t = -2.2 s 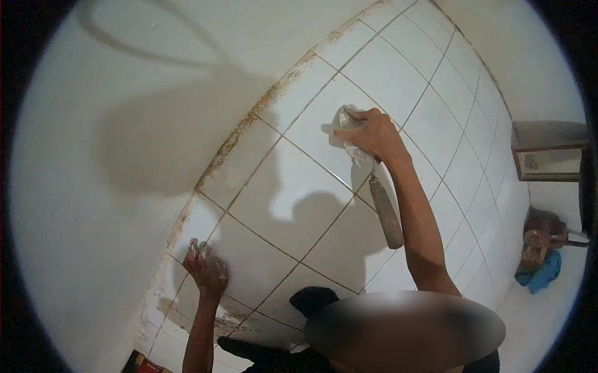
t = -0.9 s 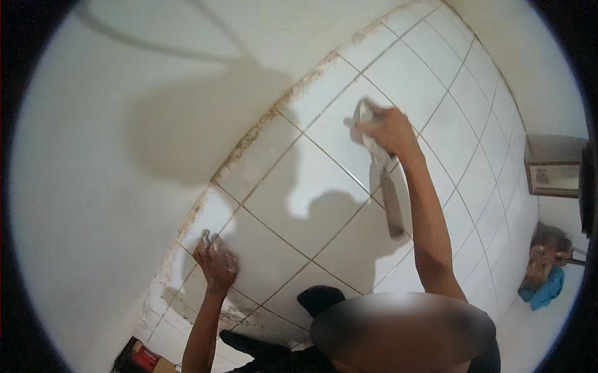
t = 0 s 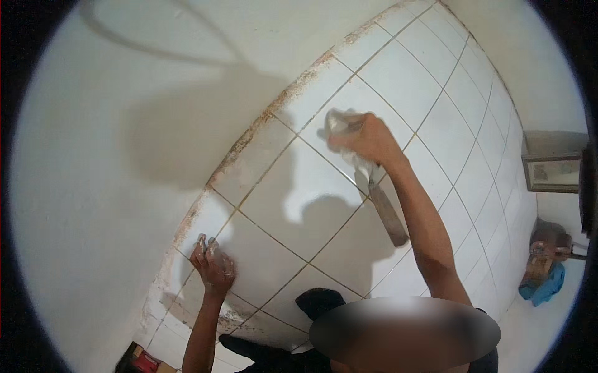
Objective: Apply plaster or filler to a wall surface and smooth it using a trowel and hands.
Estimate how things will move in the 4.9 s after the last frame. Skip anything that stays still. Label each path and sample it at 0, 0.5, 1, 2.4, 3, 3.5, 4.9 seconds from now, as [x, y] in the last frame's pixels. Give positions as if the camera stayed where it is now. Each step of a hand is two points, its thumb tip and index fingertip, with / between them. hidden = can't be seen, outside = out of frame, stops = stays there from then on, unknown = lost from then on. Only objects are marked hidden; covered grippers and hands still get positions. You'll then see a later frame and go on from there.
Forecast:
metal trowel with wooden handle: [368, 180] [364, 185] [364, 189] [352, 181] [339, 208] [336, 207] [324, 206]
left hand: [221, 256]/[210, 241] [221, 256]/[210, 241] [220, 255]/[209, 240] [222, 256]/[212, 241] [225, 253]/[213, 239] [224, 251]/[213, 238] [325, 223]/[324, 215]
right hand: [330, 144]/[342, 120] [326, 148]/[344, 127] [325, 153]/[340, 128] [310, 160]/[329, 139] [300, 191]/[310, 160] [295, 187]/[308, 155] [284, 183]/[304, 148]

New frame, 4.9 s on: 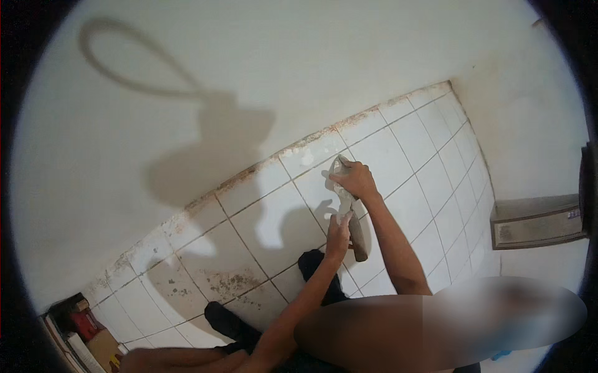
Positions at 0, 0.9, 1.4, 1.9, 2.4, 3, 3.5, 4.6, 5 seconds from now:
metal trowel with wooden handle: [347, 205] [358, 192] [356, 185] [351, 195] [354, 181] [354, 187] [356, 203] [347, 200] [345, 206]
left hand: [344, 217]/[342, 214] [359, 198]/[365, 210] [358, 192]/[365, 202] [354, 200]/[361, 207] [352, 189]/[360, 197] [358, 188]/[361, 203] [358, 209]/[368, 215] [351, 206]/[357, 217] [346, 213]/[354, 219]
right hand: [326, 178]/[341, 162] [334, 163]/[347, 149] [332, 158]/[345, 150] [330, 161]/[340, 154] [328, 151]/[343, 147] [332, 151]/[348, 143] [327, 176]/[341, 160] [324, 172]/[338, 157] [325, 173]/[338, 163]

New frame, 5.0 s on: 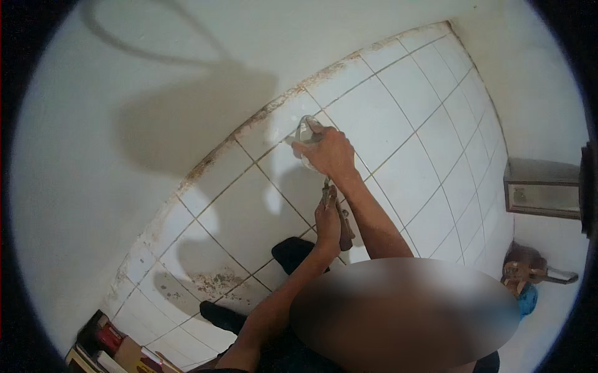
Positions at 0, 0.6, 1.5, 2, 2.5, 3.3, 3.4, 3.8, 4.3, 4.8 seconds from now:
metal trowel with wooden handle: [327, 181] [328, 181] [323, 169] [323, 160] [325, 171] [323, 168] [320, 184] [319, 186] [324, 184] [318, 175]
left hand: [329, 189]/[340, 194] [331, 188]/[341, 192] [328, 177]/[342, 181] [327, 169]/[343, 172] [327, 175]/[344, 181] [326, 179]/[338, 181] [324, 190]/[334, 189] [323, 187]/[334, 189] [325, 189]/[337, 190] [322, 185]/[335, 188]
right hand: [295, 145]/[313, 128] [291, 147]/[310, 126] [286, 135]/[303, 120] [288, 127]/[306, 118] [284, 130]/[306, 115] [284, 137]/[300, 120] [285, 149]/[299, 131] [283, 150]/[297, 126] [284, 149]/[302, 137] [281, 144]/[299, 131]

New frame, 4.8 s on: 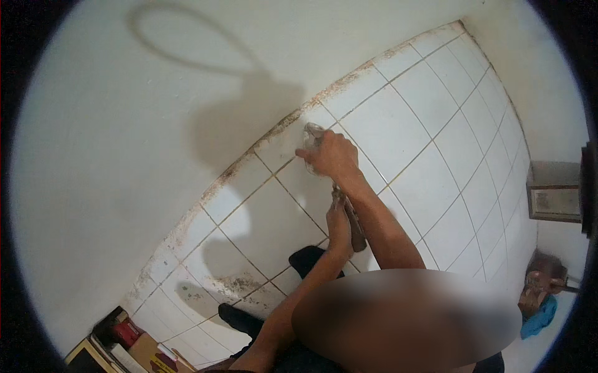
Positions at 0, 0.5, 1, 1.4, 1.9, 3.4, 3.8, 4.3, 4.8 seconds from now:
metal trowel with wooden handle: [335, 186] [332, 177] [331, 175] [333, 183] [331, 179] [336, 183] [332, 176] [335, 192] [340, 199]
left hand: [339, 196]/[352, 199] [336, 184]/[348, 191] [335, 185]/[351, 188] [336, 191]/[351, 197] [334, 190]/[351, 198] [340, 192]/[356, 197] [337, 186]/[353, 195] [341, 200]/[356, 206] [344, 204]/[355, 214]
right hand: [299, 157]/[317, 144] [296, 149]/[315, 135] [295, 149]/[312, 134] [299, 155]/[314, 145] [297, 151]/[313, 134] [298, 156]/[311, 135] [299, 151]/[309, 129] [302, 162]/[311, 142] [300, 167]/[306, 146]

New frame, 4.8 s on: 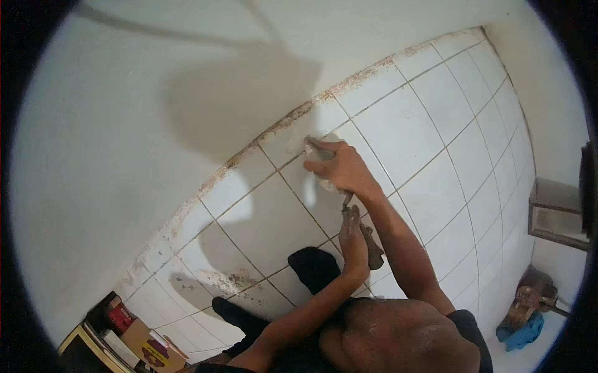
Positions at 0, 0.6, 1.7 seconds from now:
metal trowel with wooden handle: [346, 200] [356, 200] [356, 188]
left hand: [349, 207]/[359, 217] [369, 221]/[361, 214] [239, 192]/[230, 191]
right hand: [306, 164]/[313, 141] [331, 165]/[345, 139] [325, 152]/[344, 133]

